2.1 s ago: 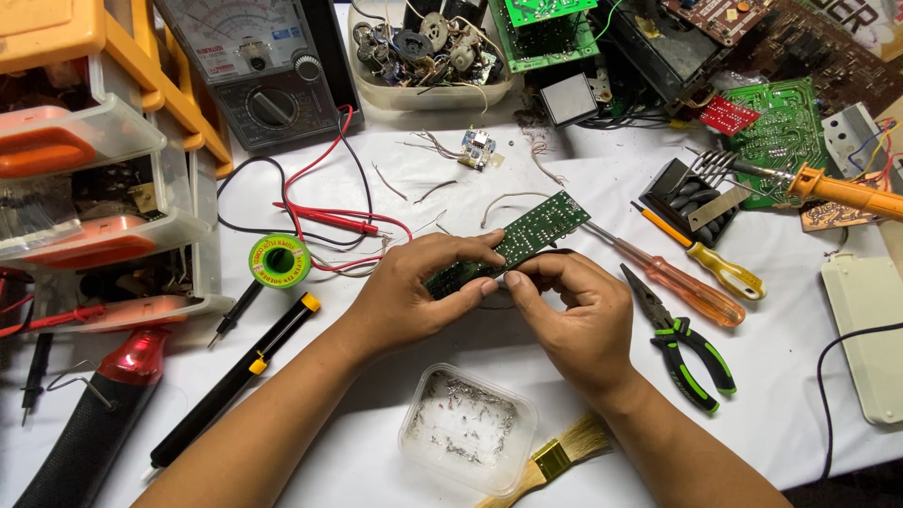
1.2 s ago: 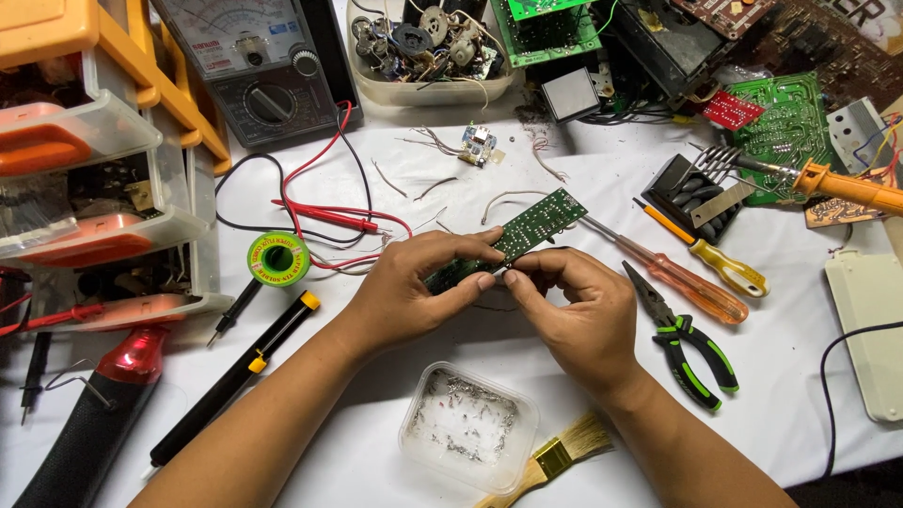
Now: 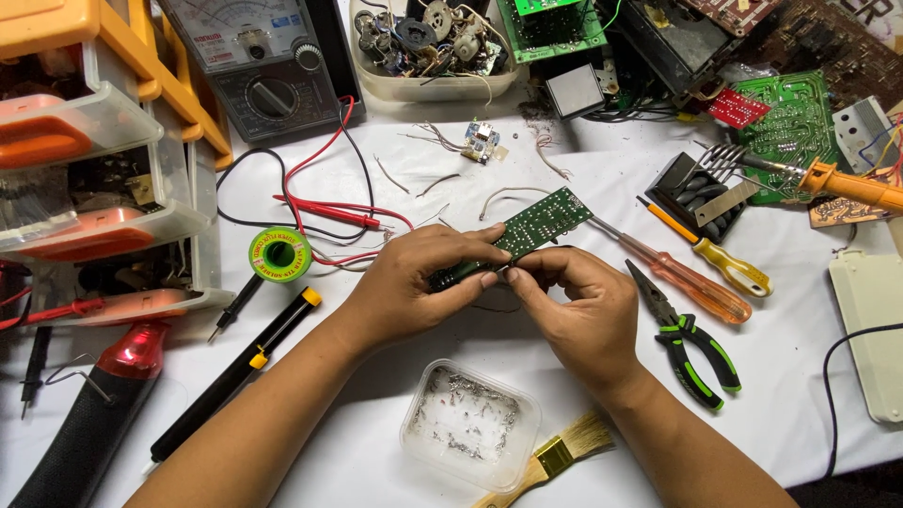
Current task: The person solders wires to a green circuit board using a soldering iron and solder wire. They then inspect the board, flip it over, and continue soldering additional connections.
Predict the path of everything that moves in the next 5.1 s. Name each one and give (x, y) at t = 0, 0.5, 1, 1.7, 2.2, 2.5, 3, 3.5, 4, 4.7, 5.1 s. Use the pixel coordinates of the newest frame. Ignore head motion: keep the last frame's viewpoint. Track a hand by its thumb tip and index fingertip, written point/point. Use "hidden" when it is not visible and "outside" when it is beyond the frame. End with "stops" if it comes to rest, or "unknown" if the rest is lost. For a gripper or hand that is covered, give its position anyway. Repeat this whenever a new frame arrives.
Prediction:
long green circuit board with attached wires: (508, 243) (505, 241) (506, 241) (505, 241) (504, 240) (504, 240) (505, 239) (497, 239) (494, 245) stops
left hand: (495, 274)/(509, 253) (496, 275)/(501, 247) (497, 275)/(508, 252) (493, 274)/(500, 244) (491, 275)/(496, 258) (488, 275)/(494, 260) (483, 277)/(495, 267) (476, 279)/(488, 269) stops
right hand: (515, 269)/(519, 263) (516, 268)/(530, 264) (515, 271)/(541, 266) (515, 272)/(545, 268) (510, 271)/(539, 264) (511, 270)/(542, 263) (508, 272)/(539, 265) (505, 272)/(534, 263) (501, 284)/(518, 273) (505, 277)/(517, 276) (510, 278)/(522, 278)

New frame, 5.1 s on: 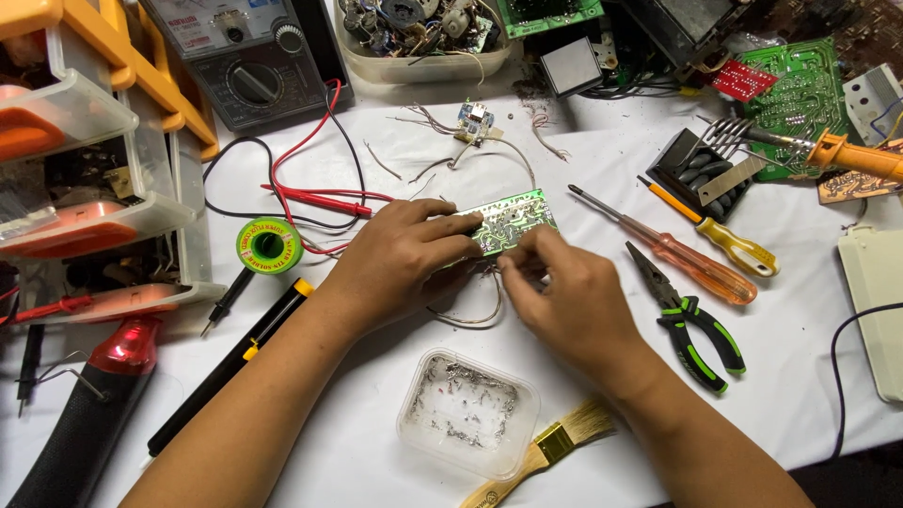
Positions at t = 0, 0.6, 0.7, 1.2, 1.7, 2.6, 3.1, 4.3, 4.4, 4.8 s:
left hand: (469, 260)/(476, 252) (455, 234)/(461, 200) (430, 210)/(436, 180) (451, 269)/(463, 238) (461, 263)/(464, 237) (464, 264)/(469, 241) (465, 262)/(475, 243) (468, 262)/(473, 245) (467, 264)/(474, 241) (458, 249)/(464, 212)
right hand: (506, 263)/(519, 263) (612, 210)/(629, 216) (641, 212)/(650, 217) (519, 269)/(522, 264) (488, 266)/(497, 262) (490, 259)/(494, 259) (492, 259)/(496, 257) (493, 260)/(497, 258) (493, 261)/(497, 258) (527, 257)/(533, 277)

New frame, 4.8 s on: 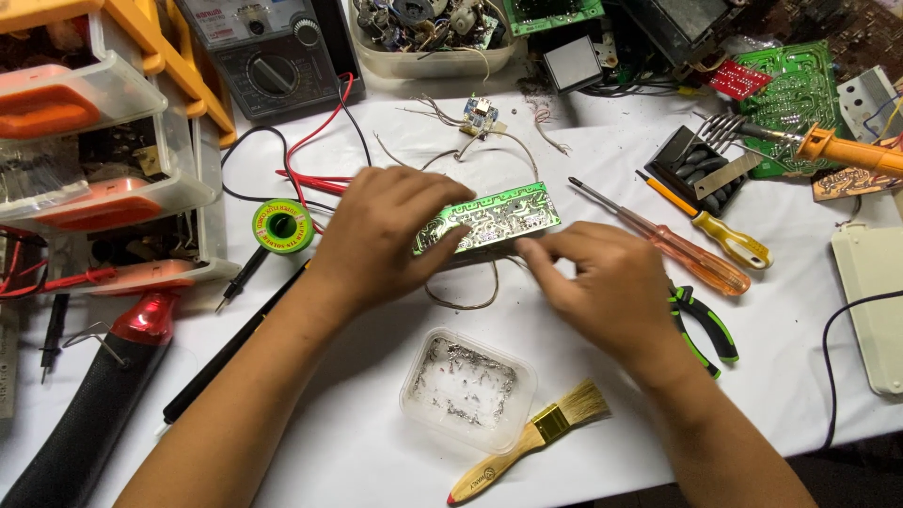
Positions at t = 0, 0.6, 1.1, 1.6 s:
left hand: (461, 231)/(468, 195) (256, 232)/(260, 195) (210, 282)/(219, 253) (394, 210)/(391, 199)
right hand: (527, 239)/(532, 258) (867, 235)/(876, 254) outside/(882, 151) unknown

